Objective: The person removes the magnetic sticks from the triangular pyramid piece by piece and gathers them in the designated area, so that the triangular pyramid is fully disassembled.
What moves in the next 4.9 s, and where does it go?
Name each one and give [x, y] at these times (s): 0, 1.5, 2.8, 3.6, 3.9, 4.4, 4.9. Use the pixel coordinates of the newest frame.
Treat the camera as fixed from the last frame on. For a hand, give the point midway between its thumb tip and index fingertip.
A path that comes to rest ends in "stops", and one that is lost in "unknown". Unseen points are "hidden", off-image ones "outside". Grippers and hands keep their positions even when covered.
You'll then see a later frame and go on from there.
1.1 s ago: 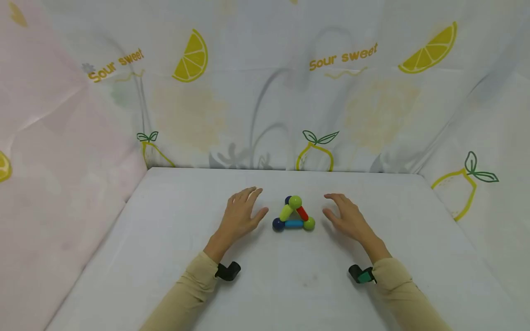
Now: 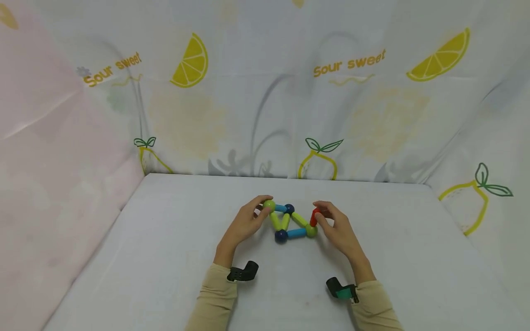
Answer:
green magnetic ball: [269, 205] [268, 227] [266, 219] [275, 193] stops
dark blue magnetic ball: [281, 236] [296, 245] [301, 244] [307, 243] [306, 243] stops
lime green magnetic stick: [275, 221] [282, 236] [287, 242] stops
light blue magnetic stick: [279, 208] [280, 223] [286, 220] stops
light blue magnetic stick: [296, 233] hidden hidden [315, 240] [315, 241] stops
red magnetic stick: [314, 218] [343, 230] stops
left hand: [268, 204] [266, 228] [263, 219] [271, 192] [269, 192] [288, 244] [287, 246]
right hand: [311, 211] [272, 224] [280, 244] [294, 244] [295, 247] stops

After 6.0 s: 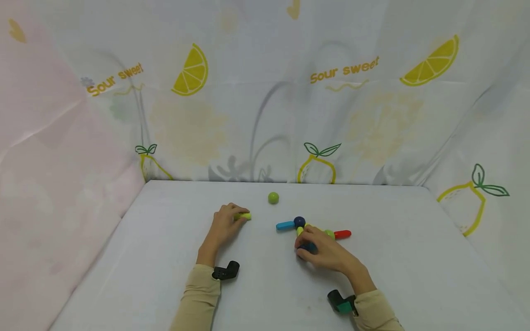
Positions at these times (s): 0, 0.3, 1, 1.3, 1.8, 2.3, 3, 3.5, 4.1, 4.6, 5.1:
dark blue magnetic ball: [299, 222] [299, 222] [298, 226] [297, 226] [298, 227] [299, 227] [297, 230] [295, 232] [291, 233] [290, 234] [287, 225]
dark blue magnetic ball: [304, 248] [302, 253] [305, 258] [305, 258] [306, 258] [307, 258] [308, 261] [306, 264] [312, 263] [310, 264] hidden
lime green magnetic stick: [300, 232] [300, 232] [301, 243] [301, 242] [302, 241] [303, 242] [302, 244] [299, 248] [300, 247] [298, 245] [295, 250]
light blue magnetic stick: [285, 225] [285, 225] [284, 231] [284, 230] [266, 223] [247, 222] stops
left hand: [243, 216] [244, 215] [286, 232] [286, 232] [266, 225] [247, 223] [241, 222] [290, 228] [291, 234] [288, 235] [286, 227]
right hand: [293, 252] [293, 241] [293, 226] [293, 226] [295, 227] [302, 231] [301, 234] [297, 235] [302, 232] [295, 246] [291, 251]

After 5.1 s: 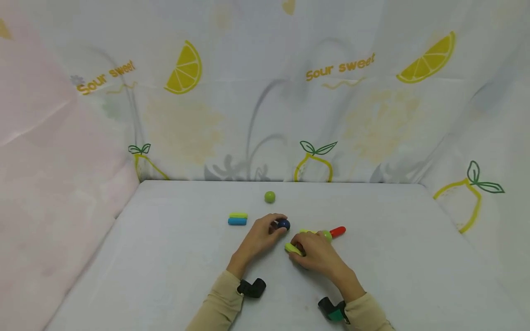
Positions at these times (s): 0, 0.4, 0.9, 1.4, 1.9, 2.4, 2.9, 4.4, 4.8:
dark blue magnetic ball: [283, 224] [273, 213] [255, 199] stops
dark blue magnetic ball: hidden hidden hidden [304, 263] [303, 258] [298, 251] [290, 251] [295, 246] [292, 247]
lime green magnetic stick: [292, 249] [292, 250] [290, 253] [291, 252] [291, 248] [283, 251] [275, 251] [237, 228] [235, 227]
light blue magnetic stick: hidden hidden hidden [313, 250] [311, 248] [308, 246] [299, 247] [311, 244] [308, 244]
red magnetic stick: [338, 232] [338, 232] [336, 232] [336, 232] [337, 231] [339, 234] [335, 240] [350, 243] [347, 244]
left hand: [283, 226] [271, 213] [254, 199] [253, 196] [287, 247] [284, 255] [274, 256] [238, 228] [286, 247]
right hand: [288, 251] [286, 253] [284, 256] [291, 255] [296, 259] [292, 252] [283, 252] [300, 247] [297, 248]

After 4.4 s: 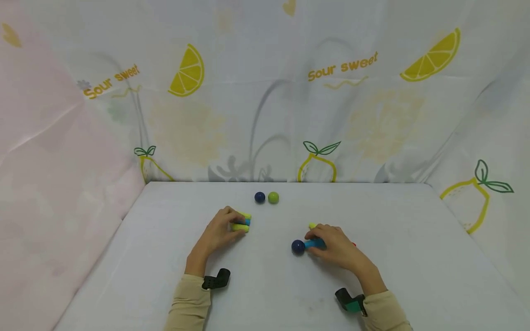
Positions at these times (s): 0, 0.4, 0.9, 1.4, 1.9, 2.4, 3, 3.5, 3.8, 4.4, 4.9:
dark blue magnetic ball: [298, 246] [296, 247] [291, 249] [276, 225] [284, 199] [288, 197] stops
lime green magnetic stick: [313, 226] [310, 225] [306, 227] [304, 229] [298, 232] [295, 234] [296, 233] [291, 239] [290, 238] [289, 245] [288, 247]
light blue magnetic stick: [314, 244] [311, 244] [307, 246] [305, 248] [301, 251] [299, 255] [302, 251] [301, 254] [307, 243] [315, 241] [314, 244]
red magnetic stick: [354, 244] [350, 245] [344, 243] [342, 242] [336, 241] [334, 242] [334, 242] [317, 227] [308, 219] [307, 225] [296, 225]
left hand: [241, 228] [289, 247] [292, 251] [276, 226] [283, 202] [288, 199] [290, 212] [283, 240] [283, 240] [283, 249] [282, 250]
right hand: [303, 247] [300, 248] [296, 249] [295, 252] [290, 257] [288, 259] [288, 257] [302, 237] [305, 250] [301, 244] [299, 242]

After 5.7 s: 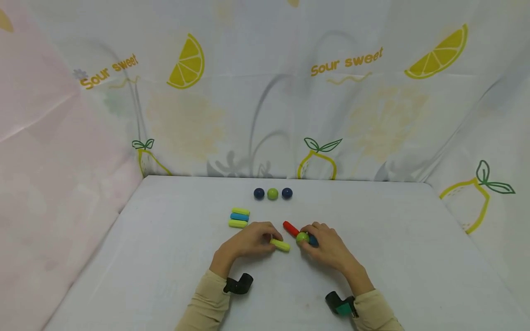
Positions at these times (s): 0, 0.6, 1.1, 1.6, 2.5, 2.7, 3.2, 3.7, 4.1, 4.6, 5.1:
green magnetic ball: [302, 238] [303, 240] [305, 241] [304, 242] [303, 241] [303, 240] [305, 239] [308, 241] [308, 240] [297, 243] [264, 204]
lime green magnetic stick: [281, 246] [241, 227] stops
light blue magnetic stick: [313, 241] [314, 241] [315, 241] [315, 242] [314, 240] [314, 240] [317, 240] [323, 242] [323, 243] [313, 246] [306, 250]
red magnetic stick: [291, 229] [290, 232] [290, 234] [289, 236] [289, 240] [286, 243] [254, 234] [237, 234] stops
left hand: [273, 245] [234, 230] [228, 230] [280, 234] [285, 242] [283, 245] [251, 237] [232, 238] [242, 230] [298, 246] [264, 204]
right hand: [296, 240] [298, 241] [299, 242] [298, 243] [298, 243] [299, 242] [300, 240] [307, 244] [310, 246] [299, 250] [298, 253]

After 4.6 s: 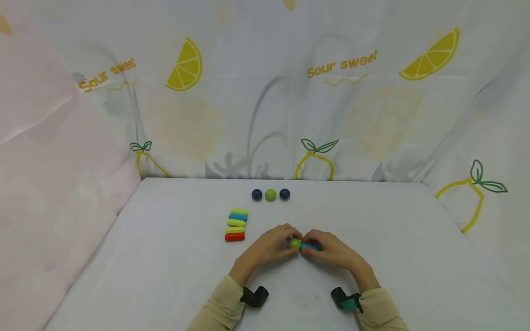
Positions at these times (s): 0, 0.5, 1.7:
green magnetic ball: [295, 244] [262, 205] [247, 193]
left hand: [296, 246] [262, 204] [250, 193]

